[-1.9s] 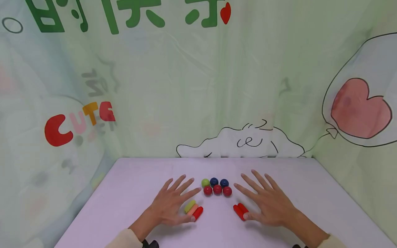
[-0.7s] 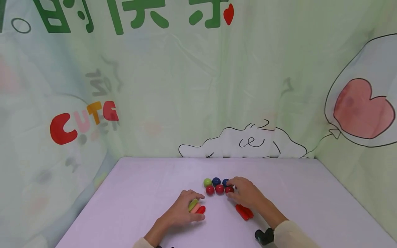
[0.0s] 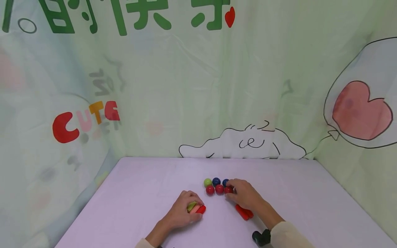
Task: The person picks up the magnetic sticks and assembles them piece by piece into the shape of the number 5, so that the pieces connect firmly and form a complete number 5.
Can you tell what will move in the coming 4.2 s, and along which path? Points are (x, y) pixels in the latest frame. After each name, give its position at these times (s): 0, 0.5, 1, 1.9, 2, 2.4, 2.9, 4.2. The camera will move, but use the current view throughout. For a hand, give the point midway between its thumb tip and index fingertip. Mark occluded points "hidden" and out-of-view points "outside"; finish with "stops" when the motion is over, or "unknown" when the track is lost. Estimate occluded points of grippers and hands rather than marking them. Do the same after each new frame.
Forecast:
red magnetic ball: (228, 190) (227, 190) (228, 197) (230, 208) (230, 208) stops
red magnetic stick: (200, 211) (201, 210) (201, 211) (201, 211) (201, 211) (202, 210) (207, 205) (221, 209)
left hand: (213, 210) (213, 209) (213, 211) (213, 212) (213, 212) (214, 210) (218, 205) (231, 210)
right hand: (235, 191) (233, 190) (234, 196) (237, 207) stops

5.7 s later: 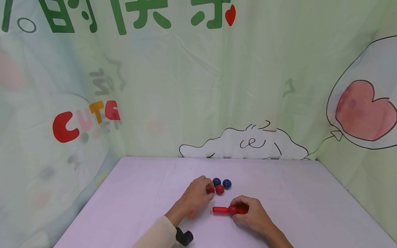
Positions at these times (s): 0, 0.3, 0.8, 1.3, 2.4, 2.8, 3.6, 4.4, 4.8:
red magnetic ball: (210, 189) (211, 190) (209, 193) (210, 195) (207, 203) (207, 207) hidden (208, 209) (208, 209)
left hand: (223, 191) (222, 191) (222, 193) (223, 194) (220, 203) (221, 208) (226, 204) (207, 208) (204, 212)

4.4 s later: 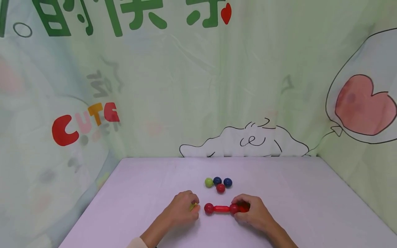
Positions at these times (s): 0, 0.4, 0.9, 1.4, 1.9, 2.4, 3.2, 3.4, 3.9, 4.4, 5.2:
peach magnetic stick: (197, 209) (197, 210) (197, 209) (199, 213) (202, 215) (206, 216) (209, 221) (211, 223) (208, 222) stops
left hand: (208, 208) (205, 211) (204, 213) (207, 217) (212, 218) (216, 211) (221, 209) (221, 209) (219, 207) (220, 204) (223, 204)
right hand: (241, 208) (241, 209) (241, 209) (241, 208) (240, 208) (240, 208) (241, 207) (241, 206) (241, 206) (241, 206) (237, 183)

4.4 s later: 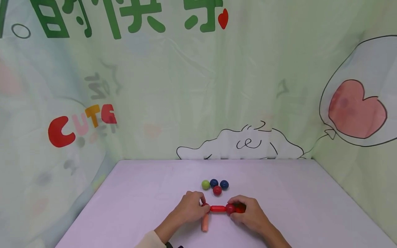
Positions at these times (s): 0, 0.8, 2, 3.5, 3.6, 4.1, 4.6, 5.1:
blue magnetic ball: (224, 185) (224, 185) (231, 188) (209, 234) (208, 234) (204, 232) stops
right hand: (237, 208) (234, 185) (238, 188) (217, 233) (217, 233) (226, 227) (241, 212) (242, 216)

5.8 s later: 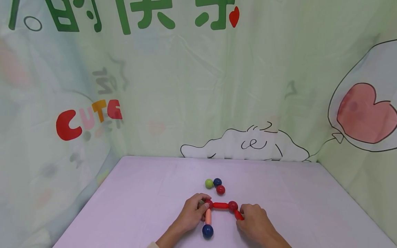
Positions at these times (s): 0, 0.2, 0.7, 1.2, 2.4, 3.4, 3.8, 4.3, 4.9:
red magnetic stick: (239, 216) (239, 216) (239, 215) (238, 218) (222, 233) (223, 235) (221, 231) stops
left hand: (220, 202) (220, 202) (220, 202) (220, 202) (220, 202) (222, 203) (223, 208) (223, 212) (222, 211)
right hand: (247, 221) (247, 220) (245, 219) (242, 220) (231, 235) (235, 230) (234, 210) (232, 192) (228, 193)

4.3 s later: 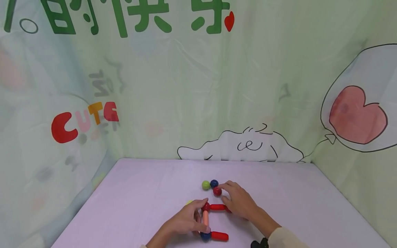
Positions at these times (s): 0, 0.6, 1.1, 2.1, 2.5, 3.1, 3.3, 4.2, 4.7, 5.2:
blue magnetic ball: (205, 236) (204, 233) (204, 233) (204, 232) (204, 231) (204, 230) (204, 230) (204, 231) (205, 229) (205, 227)
red magnetic stick: (220, 236) (220, 236) (220, 236) (220, 236) (220, 236) (220, 236) (220, 236) (220, 236) (218, 228) (217, 226)
red magnetic ball: (217, 191) (219, 193) (223, 191) (232, 204) (232, 217) (231, 227) stops
red magnetic stick: hidden hidden hidden hidden hidden hidden hidden (242, 208) (241, 212) (242, 229)
right hand: (228, 193) (224, 194) (228, 192) (238, 204) (237, 217) (236, 227) (236, 226) (247, 208) (248, 210) (244, 219)

